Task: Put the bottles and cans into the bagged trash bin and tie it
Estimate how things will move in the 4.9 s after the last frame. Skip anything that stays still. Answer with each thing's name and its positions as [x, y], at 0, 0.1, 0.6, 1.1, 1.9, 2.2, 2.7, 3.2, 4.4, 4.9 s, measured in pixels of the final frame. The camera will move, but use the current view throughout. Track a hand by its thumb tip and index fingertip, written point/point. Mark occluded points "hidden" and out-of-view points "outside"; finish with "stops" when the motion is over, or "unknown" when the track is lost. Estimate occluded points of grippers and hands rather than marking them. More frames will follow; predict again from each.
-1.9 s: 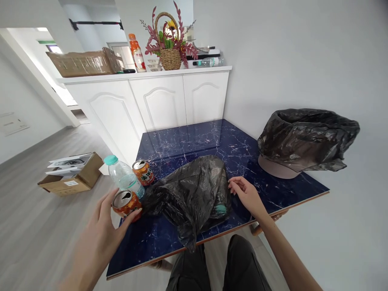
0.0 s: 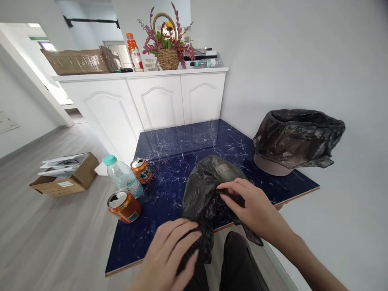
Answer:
clear bottle with teal cap: hidden hidden hidden [237, 187] [256, 172] [173, 152] [157, 169] stops
loose black plastic bag: [212, 192] [214, 190] [223, 191] [220, 195] [223, 206] [228, 196] [227, 197] [235, 196] [250, 213] [229, 192]
left hand: [187, 249]/[199, 236] [208, 242]/[217, 222] [189, 208]/[202, 207] [232, 188]/[237, 179] [255, 164]/[258, 149] [176, 138]/[171, 133] [162, 150]/[154, 149] [203, 212]/[203, 191] [213, 194]/[218, 182] [200, 187]/[194, 174]
right hand: [224, 195]/[218, 191] [227, 197]/[220, 190] [263, 172]/[261, 165] [271, 205]/[261, 182] [257, 174]/[254, 175] [251, 169]/[251, 170] [250, 171]/[250, 173] [267, 169]/[265, 172] [316, 180]/[302, 176] [253, 257]/[233, 231]

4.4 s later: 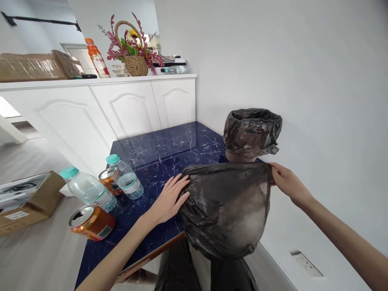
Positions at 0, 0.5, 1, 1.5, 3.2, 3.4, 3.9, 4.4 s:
loose black plastic bag: [224, 207] [204, 191] [195, 189] [199, 185] [194, 194] [197, 193] [200, 191] [197, 198]
left hand: [188, 195]/[192, 183] [178, 191]/[171, 179] [172, 209]/[162, 193] [168, 221]/[171, 221] [185, 244]/[190, 217] [197, 231]/[201, 204] [202, 218]/[207, 199] [178, 238]/[189, 217]
right hand: [269, 168]/[260, 166] [224, 247]/[204, 227] [245, 198]/[238, 203] [232, 150]/[224, 144] unknown

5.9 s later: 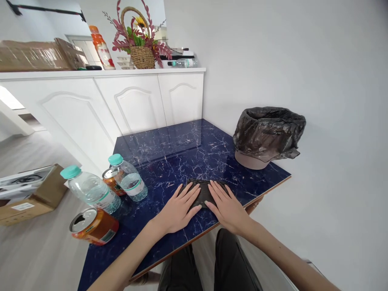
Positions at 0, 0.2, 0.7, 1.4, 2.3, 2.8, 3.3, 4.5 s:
loose black plastic bag: [204, 194] [203, 195] [203, 198] [211, 175] [218, 149] [222, 143] stops
left hand: [199, 210]/[204, 189] [192, 199]/[197, 186] [180, 187]/[184, 185] [182, 187]/[185, 186] [184, 188]/[187, 188] [185, 188]/[188, 190] [183, 185]/[185, 190] [184, 193]/[184, 195]
right hand: [207, 203]/[207, 186] [209, 192]/[207, 183] [202, 197]/[203, 188] [204, 186]/[203, 172] [207, 161]/[212, 155] [214, 151]/[217, 143] [200, 173]/[203, 164] [202, 186]/[203, 175]

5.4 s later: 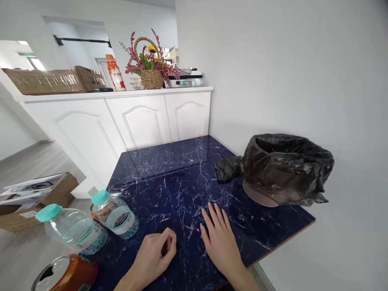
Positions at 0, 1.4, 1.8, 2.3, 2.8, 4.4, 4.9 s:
clear bottle with teal cap: [116, 215] [116, 215] [116, 215] [116, 215] [116, 215] [110, 219] [107, 229]
small trash bin with black liner: [283, 170] [283, 170] [283, 170] [283, 170] [275, 179] [155, 223] [155, 223]
left hand: [174, 237]/[173, 246] [185, 247]/[182, 259] [180, 252]/[173, 265] [180, 255]/[174, 267] [181, 257]/[174, 269] [192, 275]/[200, 268] unknown
right hand: [200, 227]/[201, 209] [200, 228]/[200, 210] [202, 228]/[201, 212] [262, 180]/[270, 160] [275, 175]/[284, 173] [86, 236]/[86, 202] [63, 247]/[73, 220]

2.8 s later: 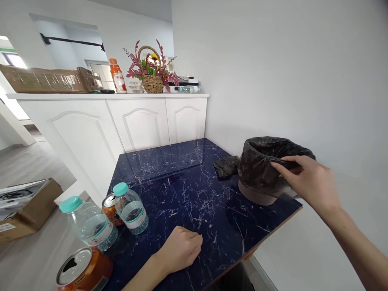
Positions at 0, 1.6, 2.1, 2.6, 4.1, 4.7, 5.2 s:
clear bottle with teal cap: [90, 224] [90, 224] [90, 224] [90, 224] [90, 224] [87, 233] [179, 150]
clear bottle with teal cap: [131, 209] [127, 210] [130, 216] [218, 150] hidden hidden hidden
small trash bin with black liner: [272, 170] [191, 193] stops
left hand: [195, 243]/[191, 253] [205, 260]/[212, 253] unknown
right hand: [274, 162]/[280, 161] [121, 215]/[118, 185] [119, 212]/[120, 193] [222, 145]/[218, 124] [112, 228]/[105, 236] [41, 226]/[72, 209] [191, 148]/[193, 120]

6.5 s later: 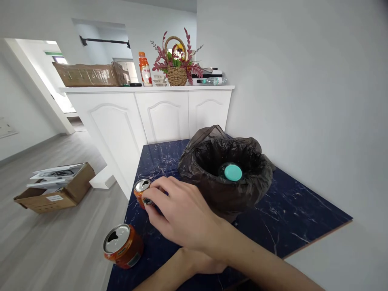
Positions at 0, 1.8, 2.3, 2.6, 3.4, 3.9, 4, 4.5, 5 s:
orange drink can: [124, 246] [124, 246] [115, 245] [145, 213] [241, 145] [263, 138] stops
orange can with dark label: [144, 194] [207, 166] stops
small trash bin with black liner: [226, 175] [226, 175] [226, 175] [226, 175] [226, 175] [226, 175] [226, 175] [242, 167] [261, 185]
right hand: [149, 205]/[145, 203] [171, 192]/[159, 192] [107, 268]/[107, 240] [124, 255]/[116, 214] [252, 136]/[250, 128] [262, 155]/[252, 157] [262, 158]/[249, 163] [258, 148]/[252, 150] [285, 161]/[277, 157]

